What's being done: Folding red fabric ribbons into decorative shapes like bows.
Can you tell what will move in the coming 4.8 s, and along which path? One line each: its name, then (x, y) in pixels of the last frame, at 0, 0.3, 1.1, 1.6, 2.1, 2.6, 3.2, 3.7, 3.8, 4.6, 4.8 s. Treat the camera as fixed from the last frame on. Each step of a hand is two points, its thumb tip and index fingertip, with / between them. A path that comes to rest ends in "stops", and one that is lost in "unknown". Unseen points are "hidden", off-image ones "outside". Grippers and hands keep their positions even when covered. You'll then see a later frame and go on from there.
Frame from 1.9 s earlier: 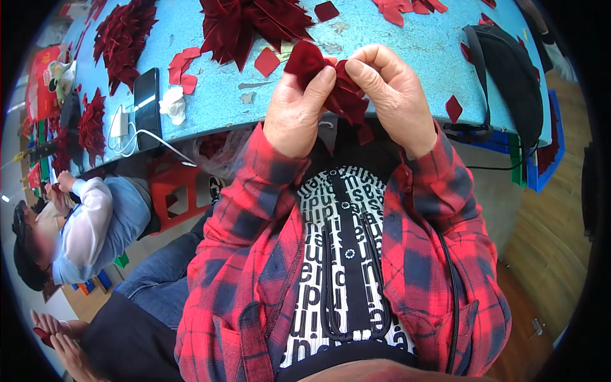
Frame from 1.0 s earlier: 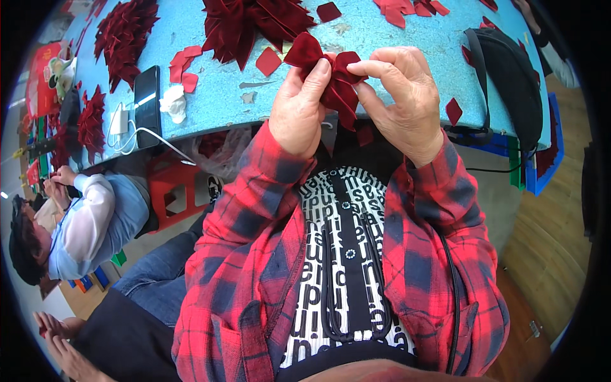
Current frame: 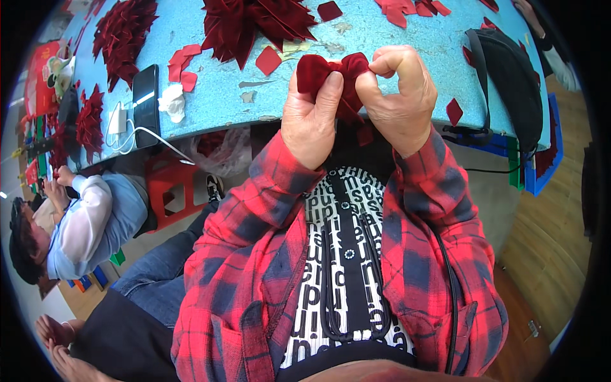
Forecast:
dark red velvet ribbon bow: (336, 71) (337, 73) (352, 90) (337, 112) (328, 125) (334, 121) (318, 96) (349, 82) (355, 83) (362, 85) (361, 85)
left hand: (338, 77)/(338, 61) (339, 82)/(329, 64) (337, 87)/(333, 62) (332, 91)/(339, 79) (327, 108)/(336, 98) (330, 101)/(339, 93) (303, 77)/(305, 69) (325, 73)/(323, 56) (332, 76)/(328, 58) (343, 111)/(360, 107) (348, 118)/(364, 112)
right hand: (367, 70)/(379, 67) (362, 74)/(372, 64) (373, 77)/(382, 71) (360, 97)/(363, 94) (348, 110)/(349, 108) (342, 113)/(347, 106) (369, 77)/(380, 61) (358, 97)/(371, 84) (366, 92)/(381, 86) (380, 108)/(389, 96) (367, 108)/(370, 94)

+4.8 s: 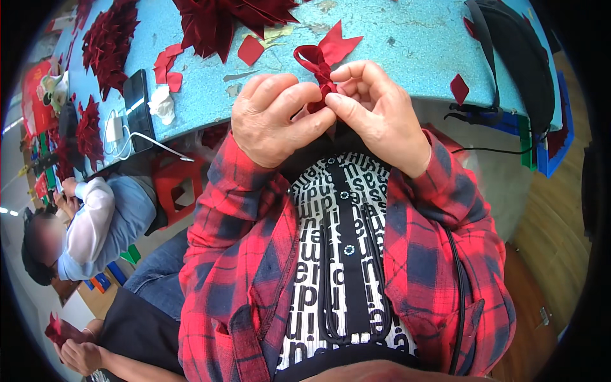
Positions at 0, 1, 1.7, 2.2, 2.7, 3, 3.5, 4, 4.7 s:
dark red velvet ribbon bow: (323, 73) (289, 101) (288, 98) (288, 99) (293, 97) (300, 99) (311, 100) (296, 98) (283, 103)
left hand: (311, 117)/(328, 108) (284, 96)/(291, 97) (292, 99)/(294, 99) (294, 99)/(297, 102) (303, 102)/(307, 100) (309, 110)/(309, 101) (326, 114)/(318, 89) (304, 112)/(299, 95) (274, 94)/(284, 103)
right hand: (333, 102)/(338, 83) (323, 104)/(317, 91) (318, 99)/(304, 89) (323, 105)/(310, 97) (326, 108)/(319, 102) (326, 100)/(330, 99) (334, 97)/(338, 95) (323, 104)/(324, 104) (297, 117)/(301, 117)

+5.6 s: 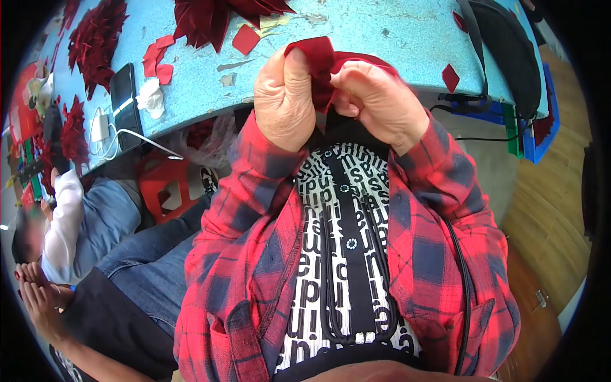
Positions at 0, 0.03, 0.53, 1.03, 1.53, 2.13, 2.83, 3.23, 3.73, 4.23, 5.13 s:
dark red velvet ribbon bow: (324, 73) (323, 72) (299, 53) (307, 55) (313, 73) (312, 60) (288, 59) (279, 53) (325, 77) (303, 35) (271, 38)
left hand: (298, 53)/(326, 48) (297, 52)/(325, 47) (265, 38)/(293, 29) (285, 39)/(304, 34) (289, 54)/(309, 51) (288, 40)/(306, 36) (257, 36)/(281, 32) (249, 36)/(276, 35) (289, 52)/(299, 18) (282, 22)/(282, 12) (249, 12)/(251, 12)
right hand: (331, 78)/(333, 87) (333, 76)/(333, 86) (320, 67)/(322, 61) (329, 60)/(335, 56) (313, 78)/(316, 86) (319, 81)/(321, 76) (305, 88)/(307, 86) (315, 74)/(307, 73) (344, 53)/(335, 55) (332, 49)/(325, 40) (401, 20)/(398, 6)

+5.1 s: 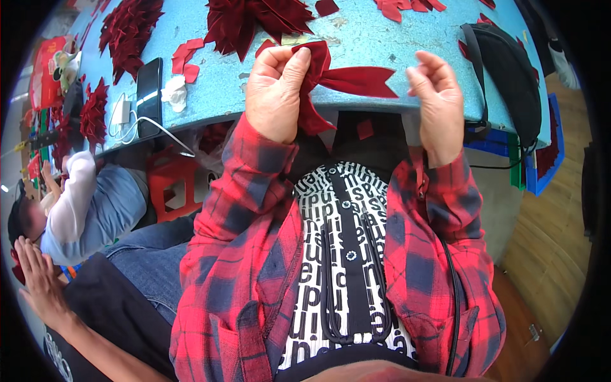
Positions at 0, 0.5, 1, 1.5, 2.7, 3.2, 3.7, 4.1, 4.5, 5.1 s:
dark red velvet ribbon bow: (316, 76) (323, 80) (286, 86) (278, 87) (285, 74) (303, 71) (315, 78) (321, 84) stops
left hand: (303, 54)/(302, 52) (311, 59)/(309, 53) (274, 62)/(276, 60) (276, 59)/(275, 56) (270, 45)/(268, 41) (292, 50)/(280, 47) (307, 66)/(296, 61) (317, 74)/(307, 71) (296, 60)/(300, 54) (288, 56)/(313, 55)
right hand: (408, 70)/(408, 57) (381, 81)/(373, 69) (361, 101)/(358, 87) (296, 133)/(298, 139) (360, 66)/(339, 62) (319, 47)/(318, 73) (332, 70)/(332, 100) (341, 72)/(344, 102) (354, 63)/(341, 83) (361, 70)/(352, 95)

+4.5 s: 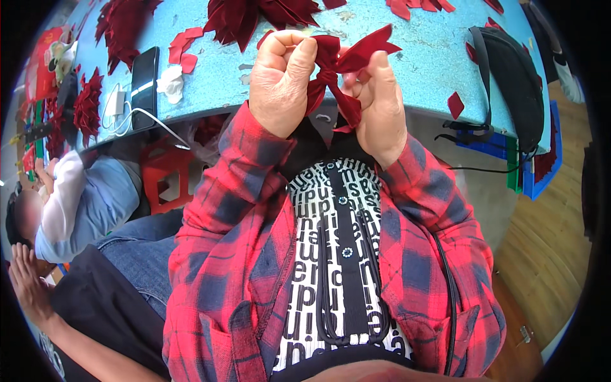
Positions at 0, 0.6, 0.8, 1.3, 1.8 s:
dark red velvet ribbon bow: (328, 74) (335, 73) (333, 63) (314, 57) (321, 49)
left hand: (309, 42)/(313, 38) (301, 37)/(326, 39) (298, 30)/(329, 30) (292, 22)/(318, 25) (322, 19)/(337, 21)
right hand: (369, 52)/(354, 72) (378, 59)/(367, 85) (385, 58)/(368, 77) (392, 54)/(370, 59) (384, 45)/(378, 57)

